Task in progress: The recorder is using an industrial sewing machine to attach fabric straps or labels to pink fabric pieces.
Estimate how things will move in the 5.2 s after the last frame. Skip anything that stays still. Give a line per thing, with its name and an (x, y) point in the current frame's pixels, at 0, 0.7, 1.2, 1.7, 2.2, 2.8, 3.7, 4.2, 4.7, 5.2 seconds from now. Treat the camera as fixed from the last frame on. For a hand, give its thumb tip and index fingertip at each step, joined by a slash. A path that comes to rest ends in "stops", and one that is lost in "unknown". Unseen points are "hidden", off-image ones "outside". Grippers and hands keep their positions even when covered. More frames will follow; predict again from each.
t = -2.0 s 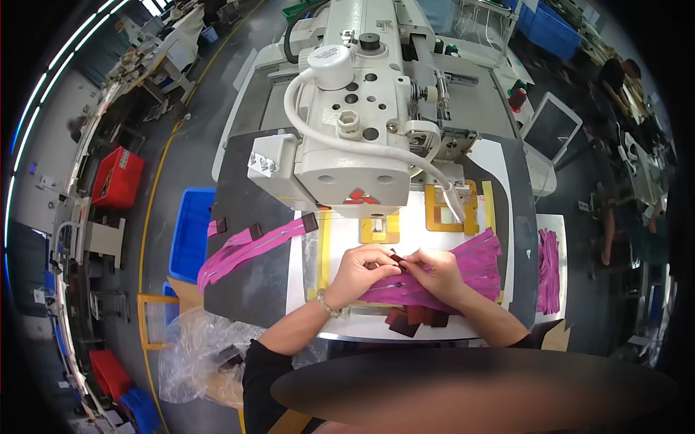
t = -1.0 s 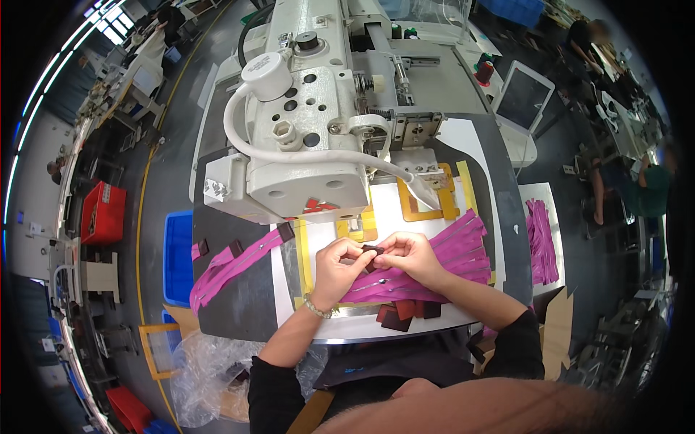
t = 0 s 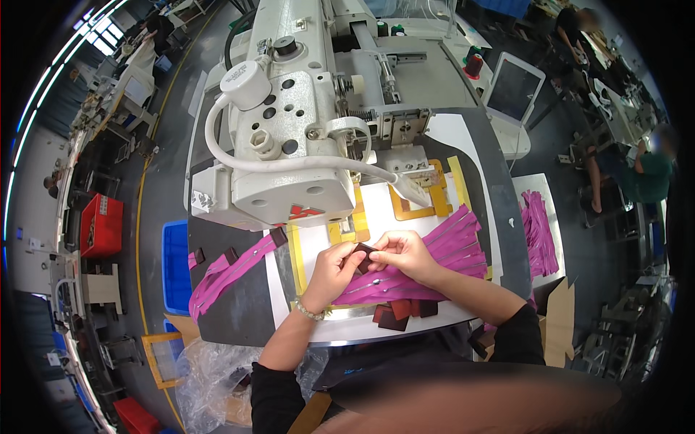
dark brown fabric tab: (365, 250) (364, 250) (364, 248) (363, 252) (363, 253) (348, 226) (348, 223) (349, 224) (349, 227) (351, 229)
left hand: (362, 253)/(358, 258) (361, 253)/(351, 263) (367, 262)/(360, 265) (361, 252)/(358, 257) (359, 253)/(355, 260) (339, 240)/(335, 232) (347, 246)/(344, 231) (342, 247)/(344, 228) stops
right hand: (373, 255)/(372, 254) (374, 253)/(372, 253) (371, 256)/(379, 259) (369, 261)/(376, 262) (368, 263)/(374, 264) (348, 223)/(358, 229) (349, 223)/(360, 228) (373, 233)/(361, 225) (380, 241)/(358, 231) (378, 242)/(359, 232)

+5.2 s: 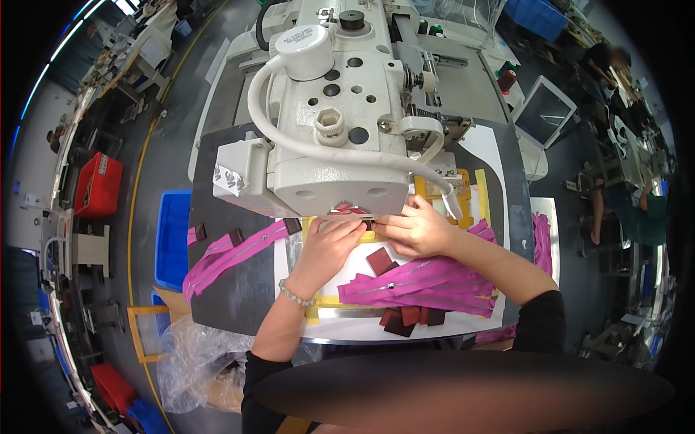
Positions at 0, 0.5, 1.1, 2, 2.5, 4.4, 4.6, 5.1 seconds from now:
pink zipper: hidden (411, 282) (416, 282) (416, 281) (444, 216) (469, 233) stops
left hand: (355, 245)/(362, 228) (355, 242)/(362, 225) (358, 243)/(363, 225) (358, 241)/(362, 223) (356, 241)/(361, 221) (376, 275)/(382, 237) stops
right hand: (394, 242)/(376, 230) (400, 300)/(403, 284) (400, 301)/(399, 280) (397, 294)/(400, 280) (416, 219)/(415, 211) (417, 236)/(404, 226) stops

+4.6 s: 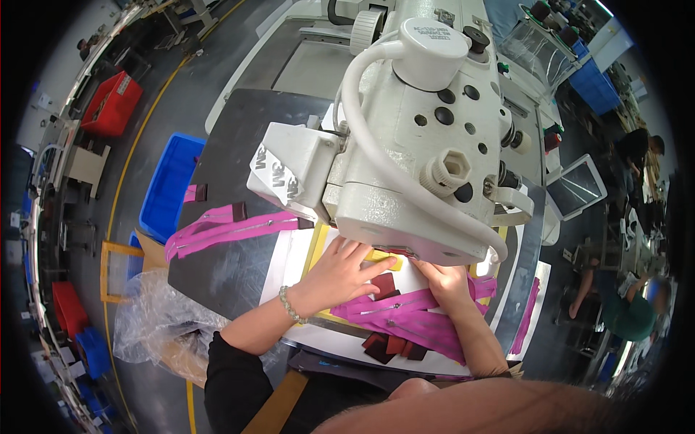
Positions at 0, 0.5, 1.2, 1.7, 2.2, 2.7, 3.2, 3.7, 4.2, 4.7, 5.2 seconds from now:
pink zipper: (475, 283) (476, 283) (474, 285) (441, 265) (407, 244) hidden hidden hidden hidden hidden hidden
left hand: (372, 295)/(391, 262) (375, 295)/(396, 262) (371, 274)/(368, 261) (372, 283)/(372, 264) (373, 287)/(369, 254) (384, 287)/(380, 265) (389, 287)/(389, 259) (390, 288)/(390, 256) (389, 289)/(390, 258) (391, 289)/(392, 260) (383, 290)/(383, 275)

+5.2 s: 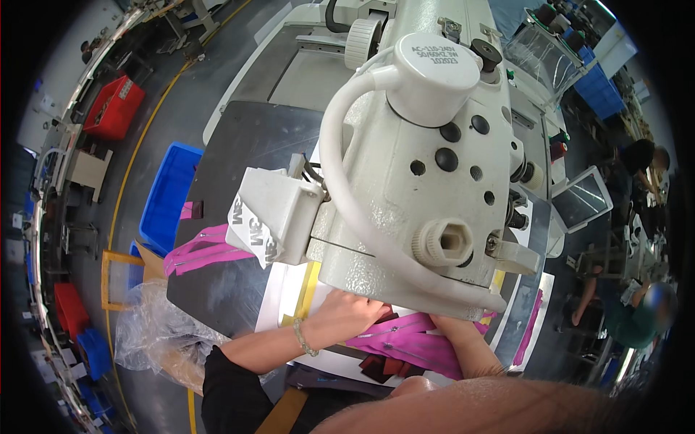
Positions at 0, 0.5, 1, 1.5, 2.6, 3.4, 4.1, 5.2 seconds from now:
left hand: (385, 310)/(385, 295) (386, 313)/(402, 296) (388, 310)/(384, 306) (387, 310)/(389, 297) stops
right hand: (417, 297)/(417, 282) (417, 289)/(417, 270) (417, 293)/(417, 274) (428, 309)/(427, 289) (430, 302)/(431, 283) (422, 297)/(425, 275) (444, 286)/(439, 272) (429, 290)/(436, 268)

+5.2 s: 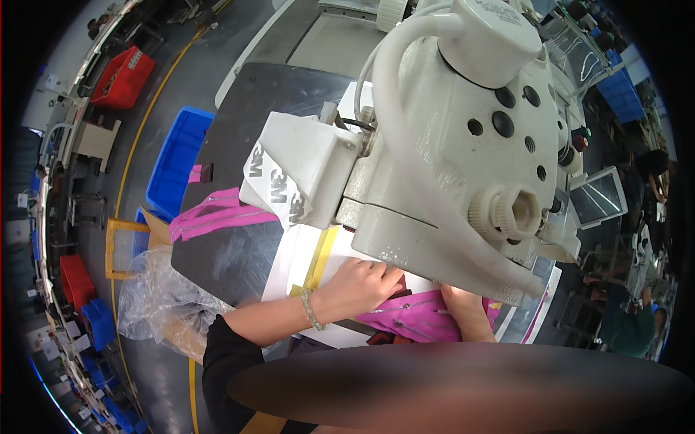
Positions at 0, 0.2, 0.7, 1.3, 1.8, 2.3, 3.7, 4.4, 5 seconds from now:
pink zipper: hidden hidden hidden hidden (438, 247) (445, 248) (476, 272) (468, 263) (471, 267)
left hand: (398, 290)/(397, 273) (398, 287)/(396, 273) (392, 286)/(380, 283) (395, 287)/(404, 275) (392, 273)/(410, 255) (395, 272)/(412, 253) (375, 254)/(380, 238) (368, 255)/(385, 241) (367, 251)/(376, 245)
right hand: (439, 267)/(446, 245) (432, 274)/(438, 253) (433, 268)/(435, 251) (429, 277)/(429, 262) (441, 269)/(433, 254) (442, 262)/(433, 247) (418, 269)/(418, 252) (417, 269)/(418, 256) (419, 269)/(418, 261)

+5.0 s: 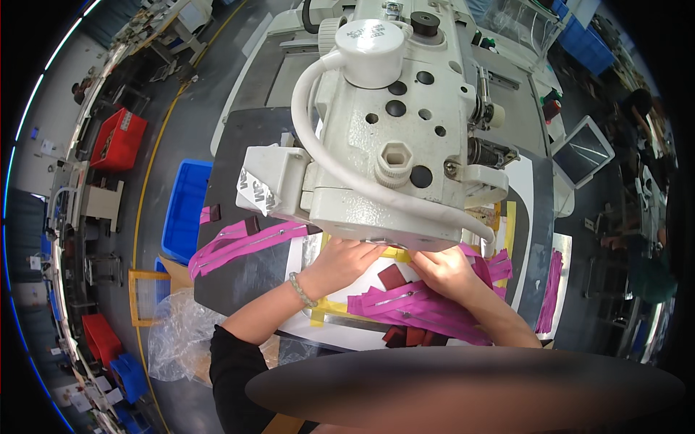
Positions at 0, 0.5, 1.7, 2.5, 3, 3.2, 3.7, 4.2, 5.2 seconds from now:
pink zipper: (467, 251) (462, 248) (454, 242) stops
left hand: (368, 257)/(375, 250) (376, 260)/(389, 240) (373, 252)/(383, 231) (369, 250)/(383, 233) (365, 251)/(378, 235) (367, 250)/(380, 233) (368, 252)/(380, 232) (358, 240)/(362, 221) (366, 240)/(364, 219)
right hand: (419, 264)/(416, 256) (411, 266)/(409, 251) (400, 249)/(399, 231) (405, 258)/(399, 237) (402, 260)/(399, 239) (400, 259)/(398, 238) (402, 260)/(401, 242) (406, 255)/(406, 245) (407, 253)/(409, 242)

